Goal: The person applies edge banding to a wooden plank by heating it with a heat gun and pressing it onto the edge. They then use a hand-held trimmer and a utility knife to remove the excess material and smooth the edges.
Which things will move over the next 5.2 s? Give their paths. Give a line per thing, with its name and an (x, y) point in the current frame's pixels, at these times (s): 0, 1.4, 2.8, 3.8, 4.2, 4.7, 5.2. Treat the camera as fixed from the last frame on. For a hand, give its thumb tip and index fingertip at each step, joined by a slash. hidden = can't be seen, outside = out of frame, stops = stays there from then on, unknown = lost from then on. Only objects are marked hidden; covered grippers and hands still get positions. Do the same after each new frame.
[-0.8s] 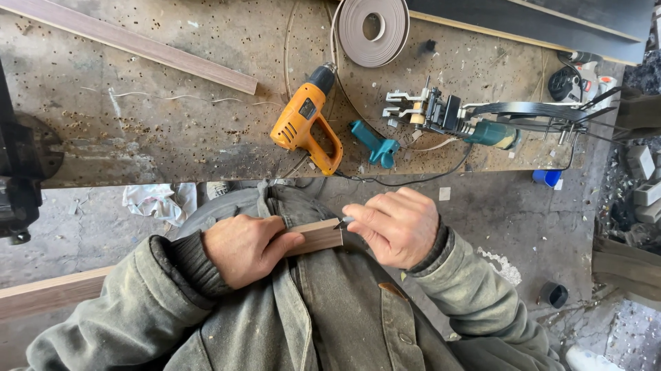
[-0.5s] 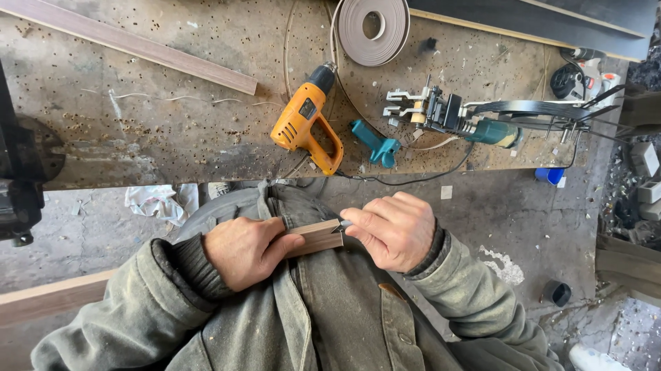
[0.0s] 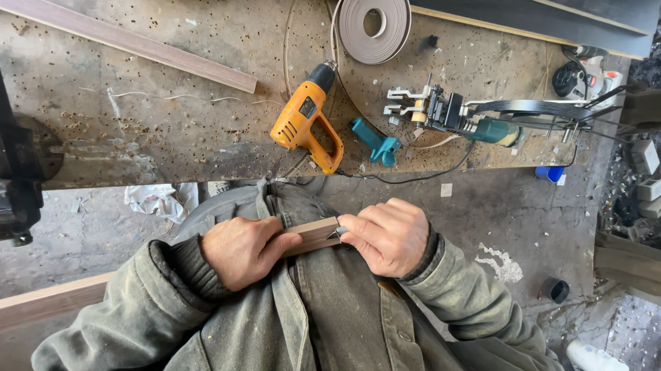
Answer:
edge-banded wooden plank: (311, 236) (279, 225) (303, 229) (284, 218) (210, 248) (93, 200) (244, 209)
gray utility knife: (340, 231) (357, 243) (420, 158) (438, 158) stops
left hand: (298, 242)/(271, 248) (266, 220)/(253, 247) (317, 243)/(304, 224) (286, 230)/(265, 216) (236, 239)/(213, 223) outside (136, 237)/(150, 259)
right hand: (344, 239)/(345, 220) (323, 252)/(322, 245) (403, 168)/(403, 165) (313, 229)/(319, 200) (316, 202)/(321, 182) (284, 222)/(282, 163) (324, 202)/(324, 181)

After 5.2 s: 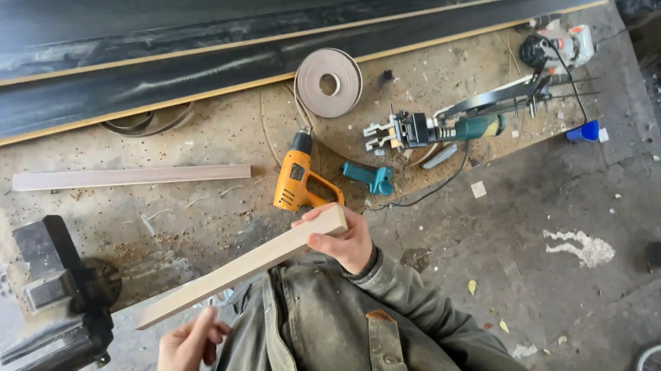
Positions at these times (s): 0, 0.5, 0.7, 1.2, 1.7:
edge-banded wooden plank: (244, 268) (303, 255) (313, 258) (321, 239) (337, 245)
left hand: (193, 312)/(212, 326) (304, 273)/(291, 246) (315, 274)/(308, 260) (336, 255)/(327, 240) (357, 263)/(336, 240)
right hand: (309, 238)/(306, 219) (324, 256)/(315, 237) (344, 252)/(334, 234) (393, 168)/(391, 170) (417, 144)/(418, 151)

